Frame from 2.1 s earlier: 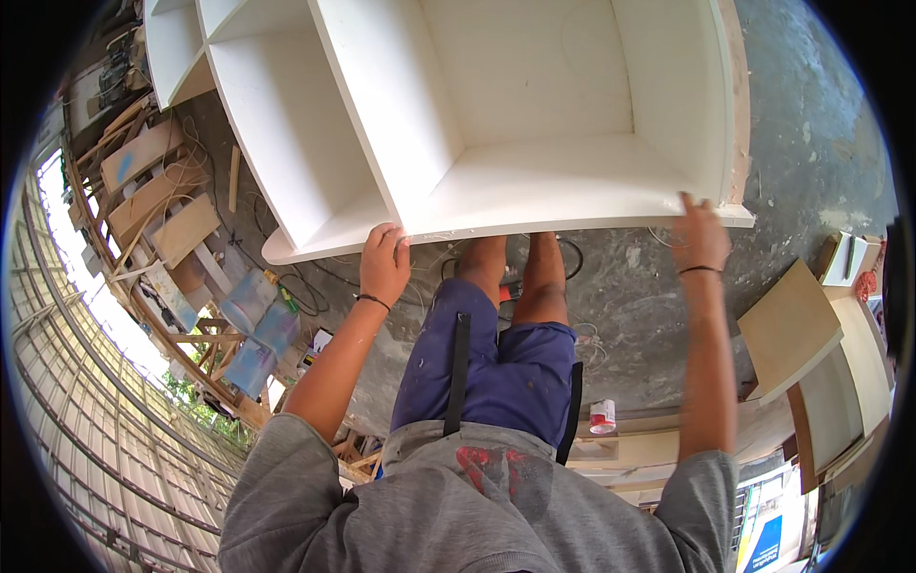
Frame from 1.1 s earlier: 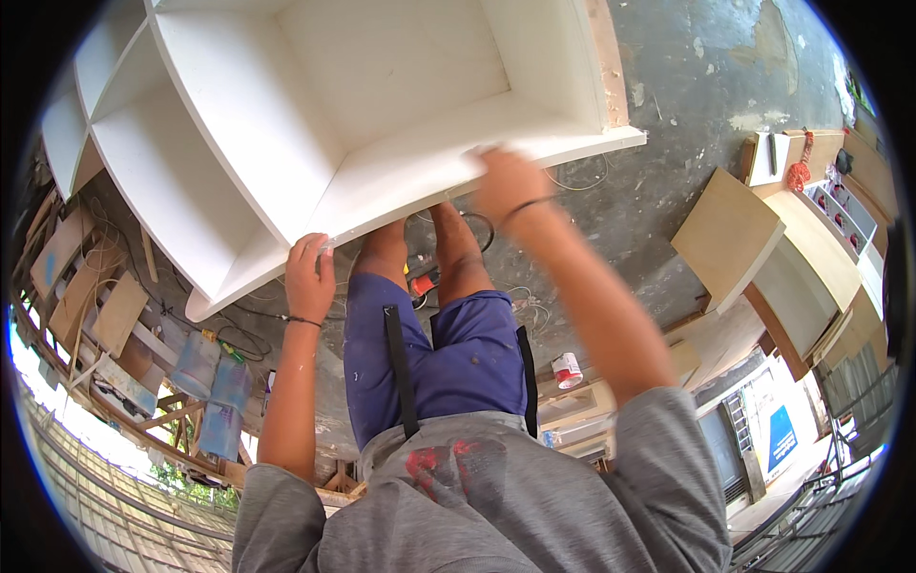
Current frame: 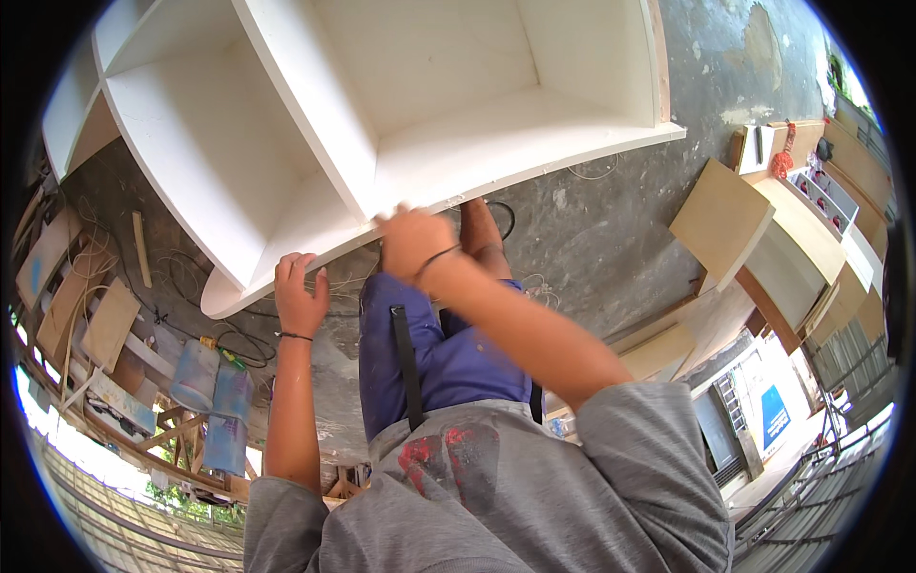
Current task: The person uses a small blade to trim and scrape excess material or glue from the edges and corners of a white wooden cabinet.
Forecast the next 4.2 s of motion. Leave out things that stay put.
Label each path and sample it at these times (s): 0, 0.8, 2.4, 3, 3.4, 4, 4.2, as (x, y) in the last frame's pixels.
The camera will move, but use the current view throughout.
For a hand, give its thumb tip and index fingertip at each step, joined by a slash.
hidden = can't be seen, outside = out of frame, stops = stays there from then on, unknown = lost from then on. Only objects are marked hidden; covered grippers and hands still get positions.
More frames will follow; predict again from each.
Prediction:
small metal blade: hidden hidden (558, 270) (519, 318) (553, 294) (526, 229) (537, 228)
left hand: (318, 272)/(311, 259) (297, 264)/(298, 261) (550, 145)/(547, 125) (644, 104)/(654, 89) (543, 129)/(552, 113) (451, 169)/(440, 156) (456, 170)/(445, 154)
right hand: (407, 231)/(398, 211) (592, 151)/(586, 132) (549, 288)/(563, 267) (523, 321)/(523, 309) (551, 302)/(548, 300) (524, 241)/(541, 225) (547, 222)/(560, 208)

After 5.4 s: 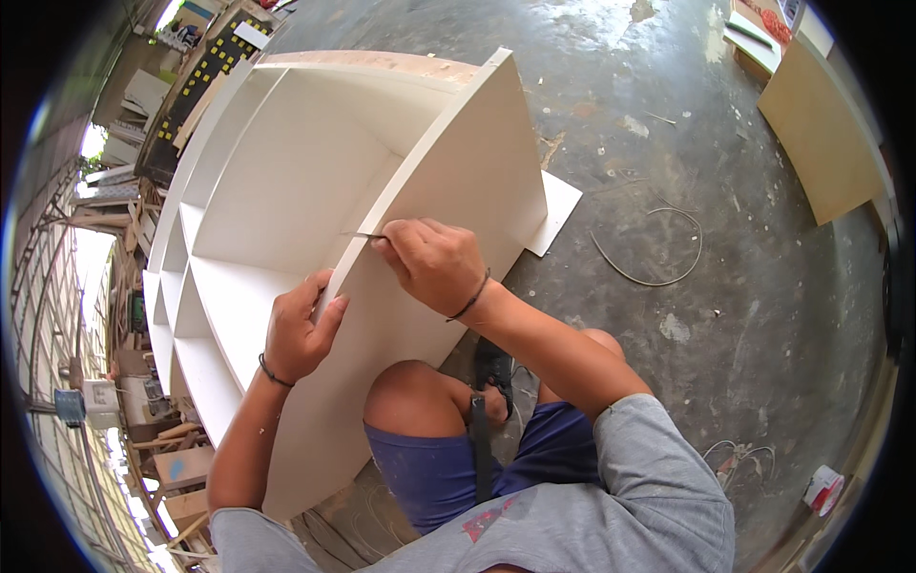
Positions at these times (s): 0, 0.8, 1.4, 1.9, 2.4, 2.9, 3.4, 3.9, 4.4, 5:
small metal blade: (366, 235) (388, 216) (421, 160) (453, 112) (492, 73) (538, 50) (535, 54) (446, 140) (466, 94) (475, 99)
right hand: (387, 244)/(400, 242) (419, 198)/(438, 204) (454, 176)/(460, 173) (470, 126)/(480, 129) (508, 91)/(516, 100) (530, 79)/(540, 90) (524, 77)/(530, 88) (479, 133)/(484, 138) (490, 97)/(502, 105) (507, 98)/(514, 103)

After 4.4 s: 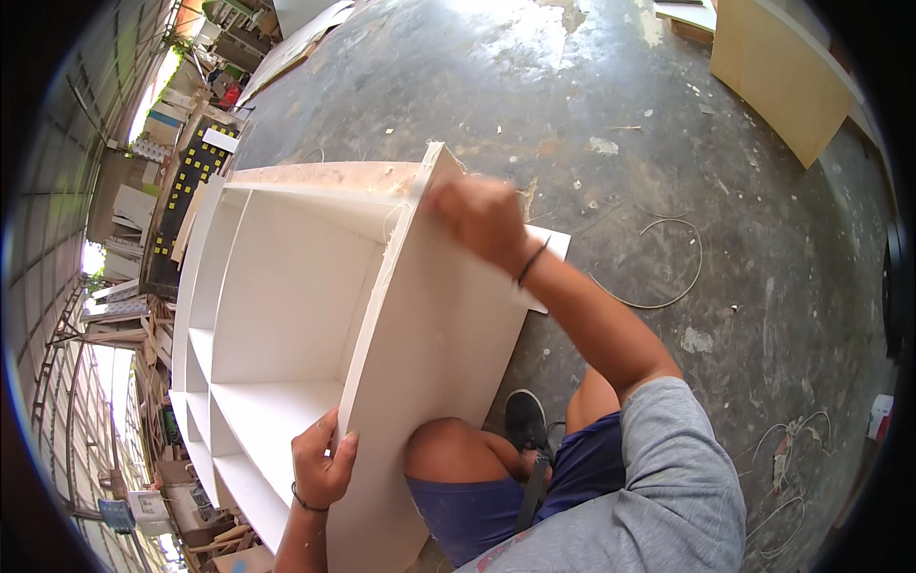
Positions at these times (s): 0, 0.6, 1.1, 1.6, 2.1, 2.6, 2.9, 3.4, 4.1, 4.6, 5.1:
small metal blade: (414, 193) (425, 196) (383, 330) (390, 317) (402, 271) (451, 142) (432, 180) (396, 293) (504, 125) (653, 325) (686, 337)
left hand: (351, 434)/(346, 407) (354, 431)/(350, 406) (358, 431)/(353, 406) (362, 429)/(356, 406) (361, 430)/(356, 407) (363, 428)/(357, 406) (364, 426)/(359, 403) (367, 425)/(365, 405) (368, 414)/(357, 380) (448, 144)/(440, 145) (424, 212)/(417, 209)
right hand: (438, 189)/(453, 193) (456, 184)/(465, 187) (408, 312)/(426, 308) (415, 297)/(431, 288) (427, 256)/(439, 254) (461, 159)/(471, 164) (459, 171)/(468, 175) (422, 280)/(433, 278) (518, 140)/(538, 151) (660, 332)/(650, 349) (684, 348)/(673, 364)

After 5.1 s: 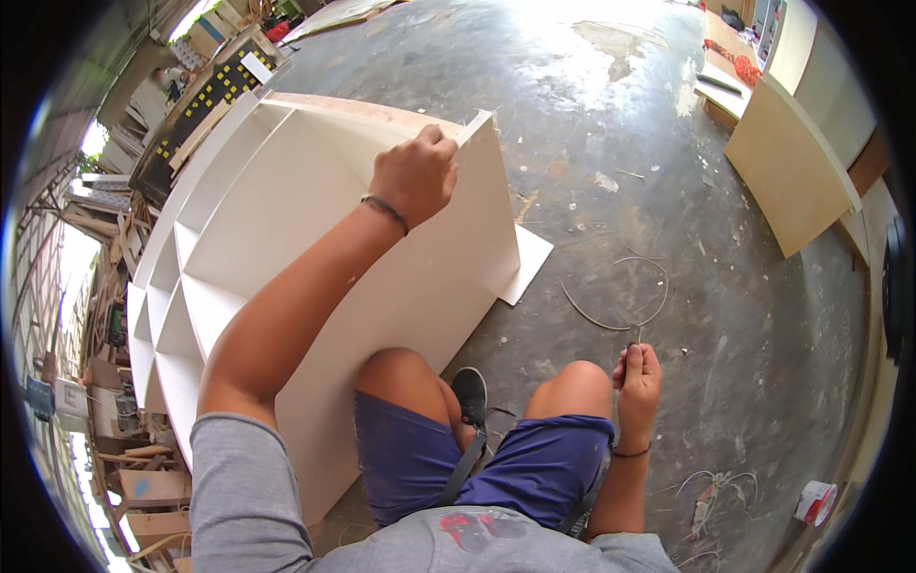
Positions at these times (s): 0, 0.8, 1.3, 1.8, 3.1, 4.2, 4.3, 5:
small metal blade: (638, 335) (397, 271) (414, 197) (436, 154) (541, 253) (492, 189) (499, 143) (279, 377)
left hand: (454, 159)/(448, 156) (318, 314)/(317, 296) (313, 316)/(313, 308) (313, 319)/(313, 310) (425, 201)/(422, 192) (272, 425)/(263, 422) (275, 428)/(266, 424) (243, 399)/(248, 388)
right hand: (634, 344)/(622, 357) (417, 277)/(428, 277) (428, 200)/(438, 203) (458, 151)/(470, 160) (546, 256)/(544, 244) (496, 198)/(490, 180) (502, 164)/(492, 141) (326, 378)/(284, 359)

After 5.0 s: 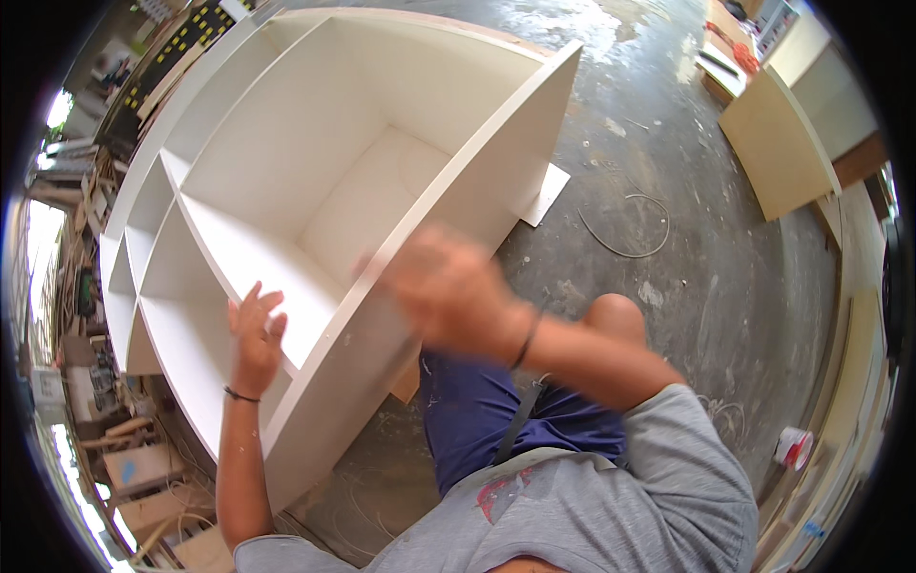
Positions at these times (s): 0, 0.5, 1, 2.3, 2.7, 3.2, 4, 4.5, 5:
small metal blade: (366, 269) (336, 319) (408, 207) hidden (290, 415) (302, 404) (434, 184) (485, 116) (515, 89)
left hand: (283, 318)/(283, 308) (296, 312)/(303, 303) (294, 307)/(290, 281) (298, 327)/(311, 300) (297, 330)/(314, 302) (299, 331)/(316, 302) (291, 333)/(312, 304) (285, 334)/(308, 305) (280, 332)/(303, 303)
right hand: (424, 268)/(380, 243) (388, 327)/(348, 308) (437, 236)/(404, 212) (346, 364)/(318, 347) (330, 396)/(303, 388) (334, 392)/(297, 397) (443, 210)/(426, 187) (494, 147)/(479, 115) (523, 123)/(510, 86)

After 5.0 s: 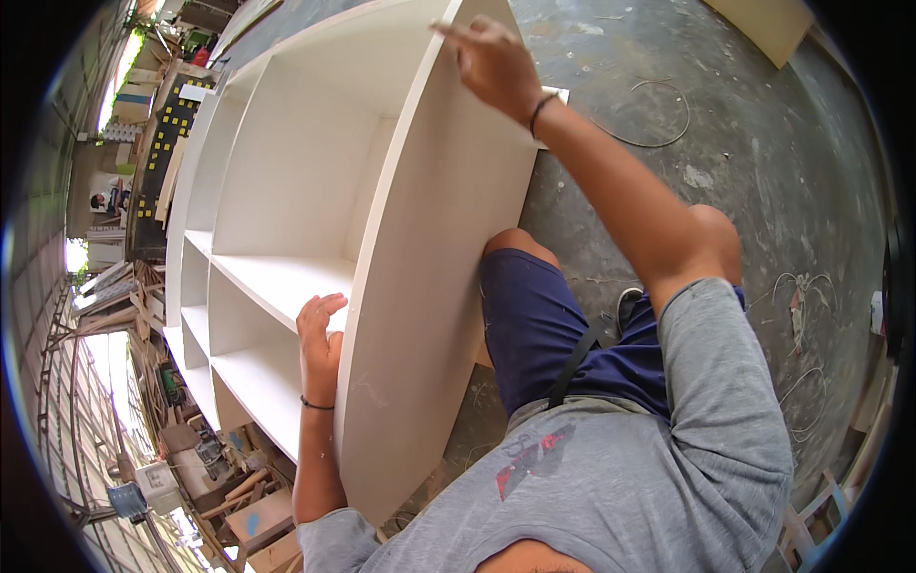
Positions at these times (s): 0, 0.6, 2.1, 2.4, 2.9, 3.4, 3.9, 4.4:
small metal blade: (438, 29) (402, 104) (417, 148) (452, 37) (419, 96) (439, 75) (426, 104) (437, 115)
right hand: (465, 54)/(432, 29) (439, 108)/(400, 107) (455, 137)/(415, 135) (473, 54)/(440, 37) (451, 106)/(410, 97) (461, 91)/(423, 80) (453, 116)/(421, 105) (460, 135)/(423, 122)

